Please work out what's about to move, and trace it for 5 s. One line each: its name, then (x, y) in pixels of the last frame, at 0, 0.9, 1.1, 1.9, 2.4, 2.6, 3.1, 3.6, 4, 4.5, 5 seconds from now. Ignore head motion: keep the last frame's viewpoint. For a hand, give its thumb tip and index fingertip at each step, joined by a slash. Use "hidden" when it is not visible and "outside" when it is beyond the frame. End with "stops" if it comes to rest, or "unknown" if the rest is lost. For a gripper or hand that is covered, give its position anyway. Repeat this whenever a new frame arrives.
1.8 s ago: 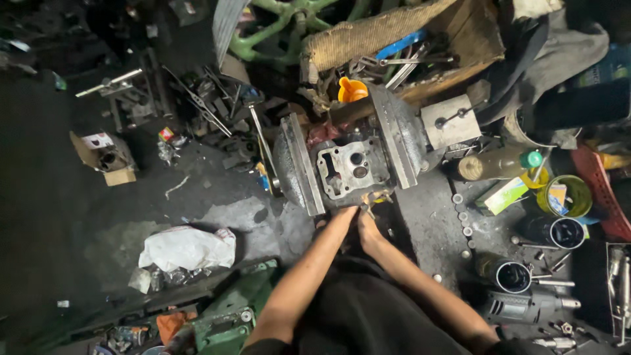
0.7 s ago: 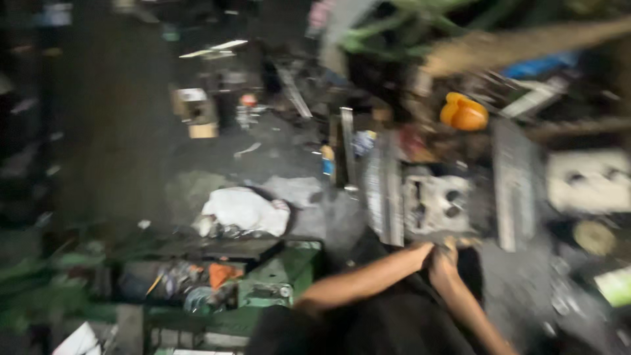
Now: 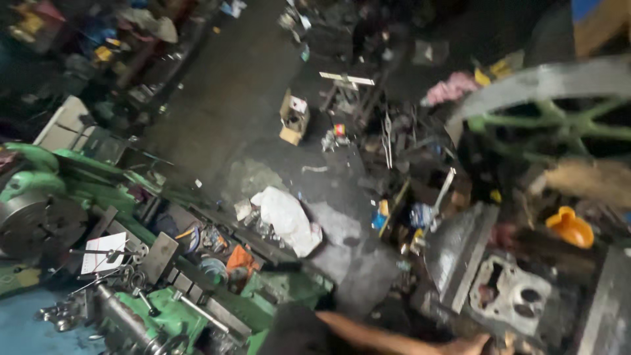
left hand: (490, 316)/(496, 318) (492, 312)/(500, 313) (489, 322)/(497, 322) (484, 333)/(495, 330) (484, 330)/(489, 333) (486, 335)/(492, 337) (481, 338)/(489, 337) (482, 326)/(485, 330) (479, 347)/(479, 343) (446, 308)/(442, 300) (429, 313)/(432, 307)
right hand: (435, 310)/(436, 306) (465, 313)/(467, 313) (475, 318)/(478, 320) (488, 288)/(485, 287) (484, 312)/(480, 310) (481, 329)/(477, 327) (482, 309)/(479, 308) (468, 317)/(465, 316) (467, 324)/(465, 323) (472, 321)/(471, 319) outside

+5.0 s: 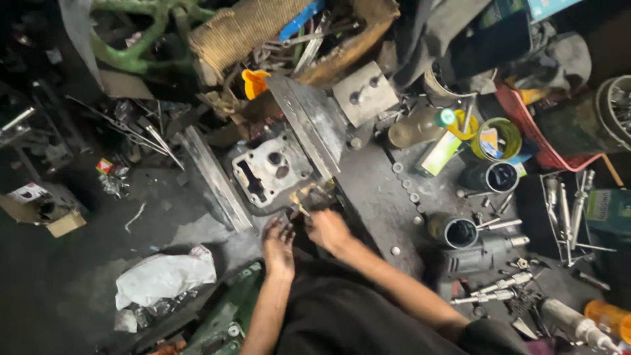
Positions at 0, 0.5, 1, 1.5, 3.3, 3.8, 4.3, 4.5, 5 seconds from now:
grey-beige rag: hidden hidden outside outside outside outside outside (429, 333) (344, 272)
long thin metal rod: (303, 211) (389, 193) (399, 178) stops
small dark metal tool bit: (280, 230) (281, 243) hidden hidden hidden hidden hidden (262, 265) (335, 289)
left hand: (275, 226)/(276, 218) (271, 234)/(272, 229) (265, 273)/(277, 263) (208, 258)/(218, 244) unknown
right hand: (313, 236)/(314, 228) (365, 227)/(383, 212) (324, 209)/(301, 206) (316, 210)/(305, 192) outside outside outside outside (358, 289)/(363, 265)

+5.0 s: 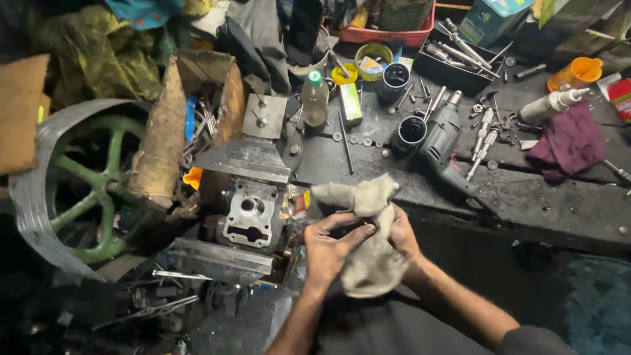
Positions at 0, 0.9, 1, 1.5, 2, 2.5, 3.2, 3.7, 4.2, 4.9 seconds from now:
grey-beige rag: (371, 232) (364, 211) (384, 197) (400, 187) (376, 230) (491, 210) (422, 193) (375, 206) (361, 208) (351, 213)
small dark metal tool bit: (345, 230) (334, 228) (344, 227) (345, 231) (346, 260) (346, 290) hidden hidden (347, 221) hidden
left hand: (371, 226)/(364, 212) (353, 223)/(347, 213) (358, 226)/(350, 214) (355, 232)/(348, 220) (377, 254)/(354, 216) (366, 292)/(368, 281) (359, 281)/(346, 249) (367, 249)/(368, 242) (356, 248)/(354, 251) (343, 252)/(356, 240)
right hand: (368, 220)/(359, 205) (362, 204)/(353, 194) (384, 204)/(371, 177) (421, 190)/(399, 176) (387, 220)/(361, 225) (598, 169)/(564, 143) (432, 195)/(430, 168) (375, 226)/(371, 202) (374, 209)/(354, 204) (358, 219)/(344, 216)

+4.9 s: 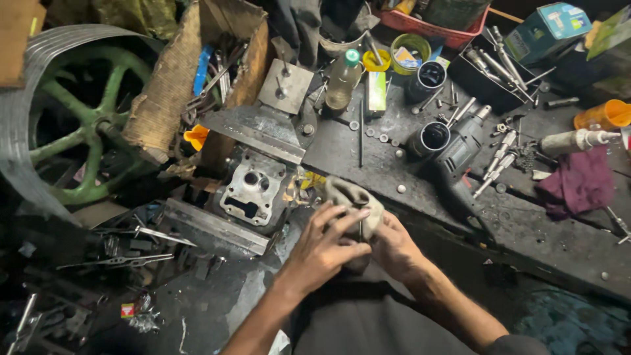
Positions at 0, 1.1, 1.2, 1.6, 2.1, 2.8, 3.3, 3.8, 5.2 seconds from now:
grey-beige rag: (354, 207) (443, 214) (425, 219) (402, 224) (366, 226) (327, 206) (315, 234) (313, 241) (296, 229)
left hand: (351, 251)/(369, 243) (392, 134)/(390, 123) (392, 132)/(392, 123) (400, 144)/(399, 133) (353, 227)/(357, 219) (366, 257)/(370, 249) (330, 246)/(338, 239) (327, 249)/(337, 236) (311, 252)/(328, 247)
right hand: (370, 219)/(354, 212) (439, 227)/(437, 214) (423, 233)/(420, 219) (407, 242)/(400, 228) (382, 236)/(379, 228) (311, 210)/(307, 180) (278, 208)/(250, 192) (263, 202)/(254, 183) (265, 195)/(231, 186)

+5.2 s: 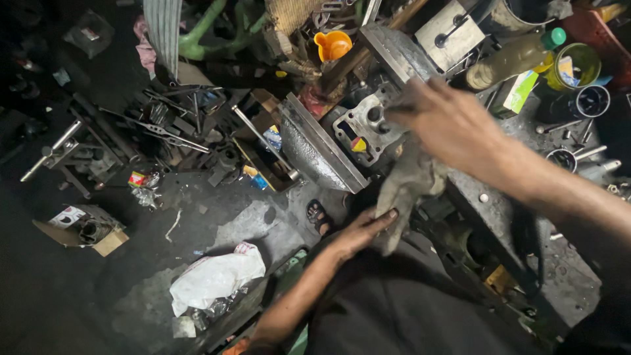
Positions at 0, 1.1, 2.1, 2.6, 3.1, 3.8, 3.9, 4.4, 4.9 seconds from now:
grey-beige rag: (406, 187) (434, 209) (417, 193) (418, 203) (434, 212) (414, 192) (403, 179) (435, 215) (429, 219)
left hand: (395, 215)/(405, 218) (398, 189)/(395, 180) (422, 218)/(424, 194) (409, 205)/(412, 191) (420, 194)/(423, 190) (425, 233)/(427, 230) (423, 228)/(428, 218) (432, 218)/(437, 211) (435, 209)/(435, 191)
right hand: (418, 139)/(387, 112) (462, 229)/(462, 222) (414, 165)/(404, 138) (406, 161)/(402, 137) (414, 166)/(392, 134) (382, 143)/(378, 135) (391, 148)/(384, 140) (402, 151)/(393, 131) (409, 154)/(396, 134)

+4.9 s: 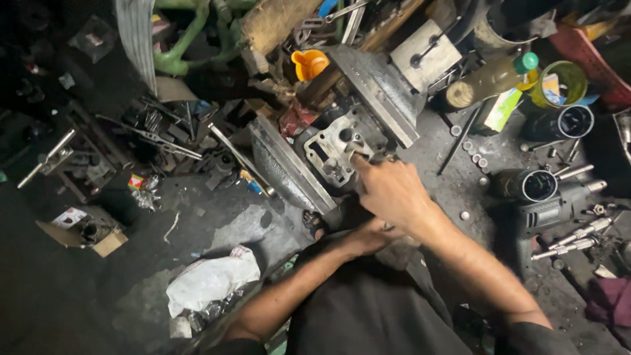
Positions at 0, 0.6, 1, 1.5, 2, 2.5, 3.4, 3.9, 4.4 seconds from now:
grey-beige rag: (396, 242) (389, 235) (377, 215) (360, 223) (413, 201) (484, 175) (517, 149) (493, 148) (491, 152)
small dark metal tool bit: hidden hidden hidden hidden hidden hidden (361, 150) (298, 162) (299, 169)
left hand: (407, 230)/(410, 210) (385, 232)/(391, 223) (364, 241)/(369, 239) (350, 205)/(361, 204) (394, 208)/(415, 212) (438, 228)/(458, 207) (370, 159)/(368, 124) (306, 156)/(292, 143) (306, 166)/(293, 157)
right hand: (373, 180)/(361, 158) (391, 197)/(375, 183) (361, 163)/(360, 152) (351, 187)/(346, 160) (413, 222)/(424, 205) (497, 159)/(506, 153) (476, 166)/(484, 146) (508, 143)/(510, 133) (498, 140)/(493, 133)

